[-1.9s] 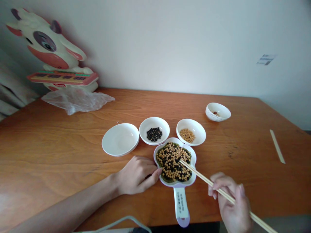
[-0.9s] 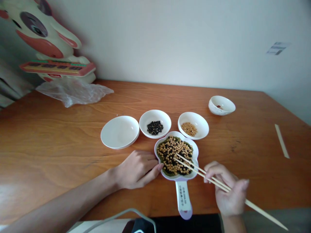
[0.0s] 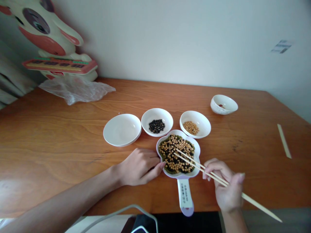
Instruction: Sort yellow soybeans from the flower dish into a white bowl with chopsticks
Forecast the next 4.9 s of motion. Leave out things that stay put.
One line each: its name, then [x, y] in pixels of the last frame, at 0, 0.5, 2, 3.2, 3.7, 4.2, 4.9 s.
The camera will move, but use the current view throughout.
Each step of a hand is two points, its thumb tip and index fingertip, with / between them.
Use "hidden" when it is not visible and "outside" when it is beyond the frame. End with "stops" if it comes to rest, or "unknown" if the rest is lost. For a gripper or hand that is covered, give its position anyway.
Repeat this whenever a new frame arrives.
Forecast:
pair of wooden chopsticks: [222, 182] [231, 148] [190, 114] [201, 122] [196, 123] [201, 127] [216, 131]
left hand: [163, 166]/[154, 173] [163, 166]/[154, 173] [169, 178]/[155, 180] [162, 161]/[151, 171] stops
right hand: [248, 178]/[207, 176] [232, 130]/[209, 149] [174, 106]/[187, 124] [177, 116]/[195, 134] [176, 114]/[196, 137] [182, 125]/[197, 136] [197, 138]/[198, 140]

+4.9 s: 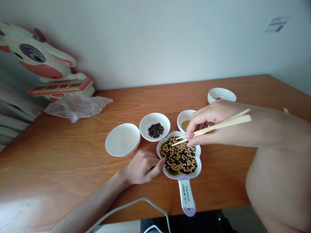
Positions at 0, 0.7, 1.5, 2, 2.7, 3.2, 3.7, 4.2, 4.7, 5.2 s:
pair of wooden chopsticks: [208, 130] [194, 120] [225, 126] [216, 133] [215, 126] [213, 137] [216, 135] [216, 151] [214, 154] [214, 156]
right hand: [191, 140]/[192, 141] [180, 134]/[190, 139] [226, 123]/[214, 133] [223, 127]/[214, 138] [223, 119]/[213, 129] [216, 131]/[205, 137] [224, 122]/[211, 134] [222, 137]/[205, 158] [227, 143]/[206, 160] [221, 149]/[205, 163]

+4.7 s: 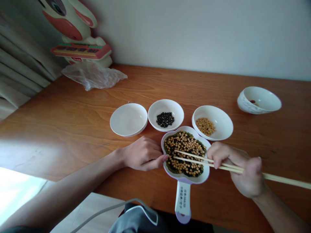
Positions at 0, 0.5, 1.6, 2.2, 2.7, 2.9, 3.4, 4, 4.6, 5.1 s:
pair of wooden chopsticks: [235, 169] [233, 172] [249, 115] [228, 131] [241, 133] [236, 132] [247, 131] [229, 132] [234, 130] [232, 131]
right hand: [264, 163]/[219, 172] [249, 168]/[216, 174] [219, 108]/[219, 129] [198, 128]/[213, 142] [207, 122]/[223, 142] [202, 125]/[226, 143] [211, 120]/[238, 141] [201, 126]/[220, 142] [205, 123]/[221, 140] [202, 125]/[218, 140]

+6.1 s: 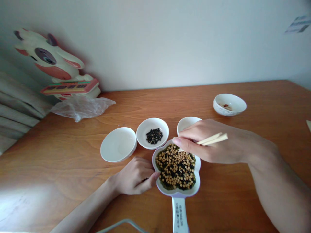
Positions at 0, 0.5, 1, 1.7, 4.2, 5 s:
pair of wooden chopsticks: [201, 144] [202, 143] [199, 140] [203, 142] [201, 142] [193, 144]
right hand: [176, 142]/[197, 151] [177, 140]/[196, 154] [176, 139]/[193, 151] [177, 140]/[196, 154] [175, 141]/[190, 155] [172, 139]/[189, 151]

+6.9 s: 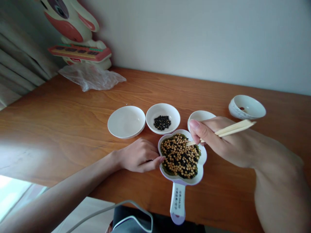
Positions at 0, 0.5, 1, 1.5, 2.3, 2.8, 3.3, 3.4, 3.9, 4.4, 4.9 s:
pair of wooden chopsticks: [228, 140] [229, 139] [225, 137] [219, 137] [217, 138] [217, 136] [220, 131] [225, 130] [217, 131] [216, 129] [230, 130]

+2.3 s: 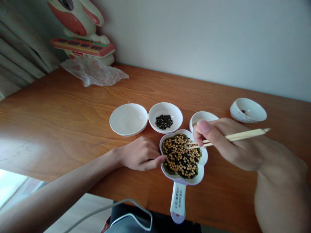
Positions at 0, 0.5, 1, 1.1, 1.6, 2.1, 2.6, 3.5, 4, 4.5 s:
pair of wooden chopsticks: [223, 139] [222, 138] [226, 132] [231, 132] [222, 132] [221, 131] [237, 132] [234, 134] [235, 134] [240, 134]
right hand: [198, 128]/[203, 148] [196, 126]/[200, 146] [202, 116]/[204, 142] [207, 115]/[208, 142] [206, 117]/[203, 142] [198, 116]/[202, 140] [210, 119]/[211, 142] [208, 120]/[210, 142] [206, 124]/[210, 142] [210, 122]/[214, 143]

